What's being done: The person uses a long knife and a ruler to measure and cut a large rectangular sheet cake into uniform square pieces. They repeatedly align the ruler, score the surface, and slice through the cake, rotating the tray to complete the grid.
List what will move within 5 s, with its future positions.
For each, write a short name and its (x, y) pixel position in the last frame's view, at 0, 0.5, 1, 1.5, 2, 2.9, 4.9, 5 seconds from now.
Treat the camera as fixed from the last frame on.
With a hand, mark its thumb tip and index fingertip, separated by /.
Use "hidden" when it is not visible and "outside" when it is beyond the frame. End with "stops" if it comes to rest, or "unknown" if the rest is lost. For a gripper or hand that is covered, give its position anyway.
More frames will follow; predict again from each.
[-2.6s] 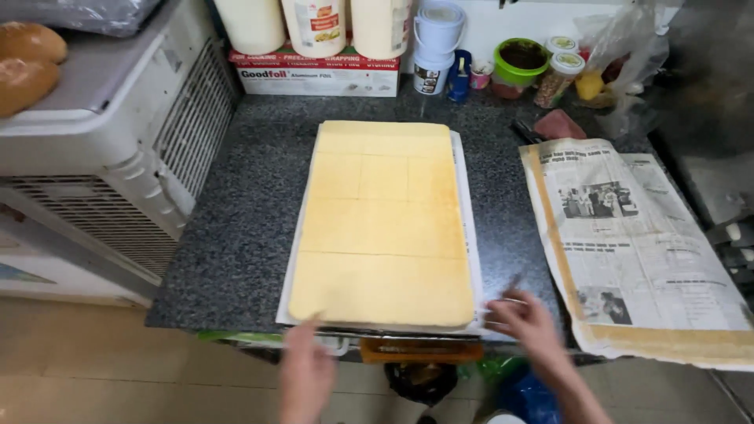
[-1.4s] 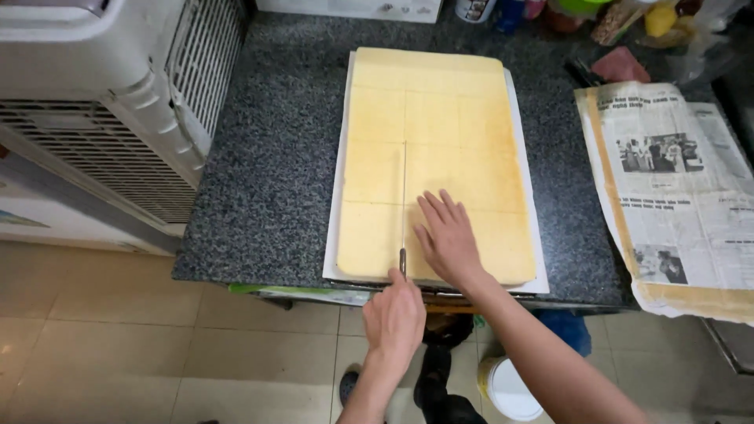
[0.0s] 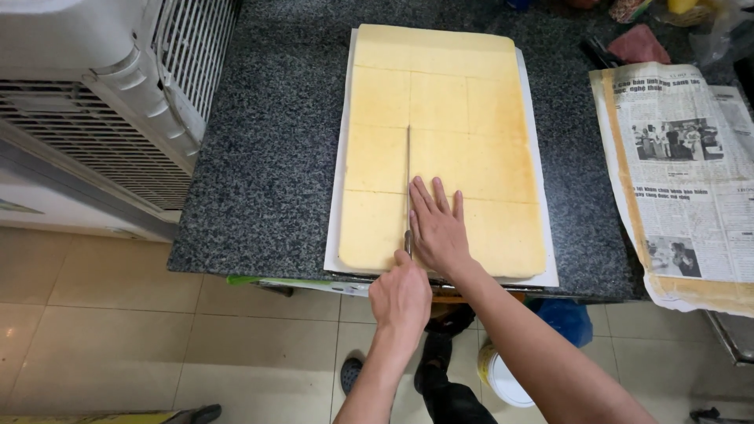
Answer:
long knife with dark handle: (408, 200) (407, 200) (407, 203) (407, 197) (407, 208) (406, 219) hidden (432, 295)
left hand: (416, 268)/(409, 270) (416, 269)/(408, 271) (416, 271)/(408, 271) (414, 264)/(407, 264) (409, 278)/(403, 276) (410, 289)/(402, 287) unknown

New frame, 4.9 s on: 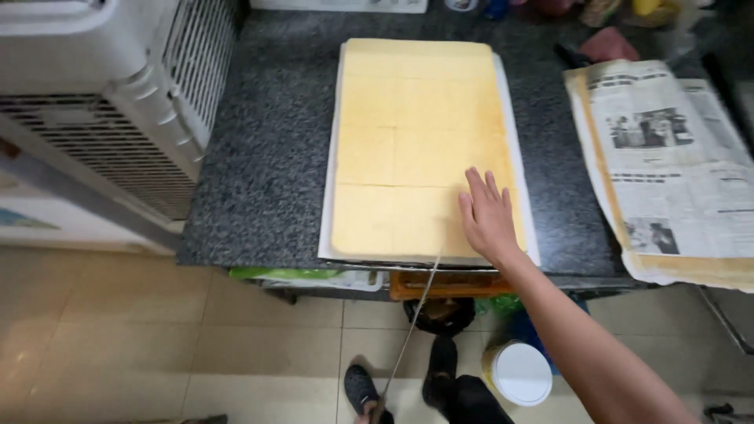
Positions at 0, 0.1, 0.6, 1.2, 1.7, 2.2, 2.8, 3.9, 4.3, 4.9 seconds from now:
long knife with dark handle: hidden (425, 285) (459, 199) (462, 195) (463, 192) (462, 193) (460, 194) (461, 198) stops
right hand: (460, 196)/(464, 173) (472, 205)/(477, 182) (467, 211)/(466, 186) (463, 206)/(458, 184) stops

